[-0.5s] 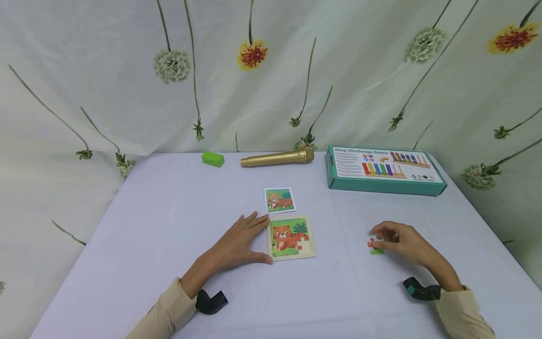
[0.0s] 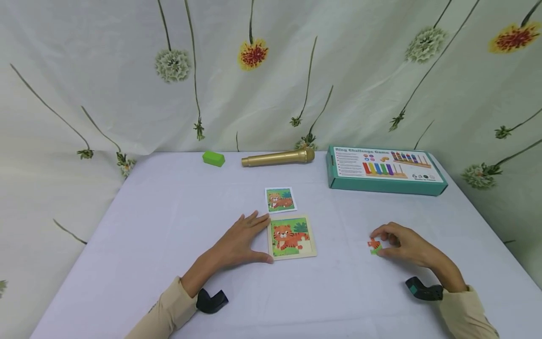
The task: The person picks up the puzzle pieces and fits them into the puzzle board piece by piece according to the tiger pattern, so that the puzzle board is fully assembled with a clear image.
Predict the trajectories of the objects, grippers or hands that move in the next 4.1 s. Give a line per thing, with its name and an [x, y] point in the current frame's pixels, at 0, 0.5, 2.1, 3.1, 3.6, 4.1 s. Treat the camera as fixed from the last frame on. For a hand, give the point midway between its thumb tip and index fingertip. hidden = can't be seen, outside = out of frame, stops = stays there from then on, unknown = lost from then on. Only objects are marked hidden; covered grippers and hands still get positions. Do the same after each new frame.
orange and green puzzle piece: [374, 247] [374, 245] [339, 238] [310, 241] [305, 243] [304, 243]
right hand: [364, 245] [363, 244] [329, 233] [299, 236] [292, 239] [291, 242]

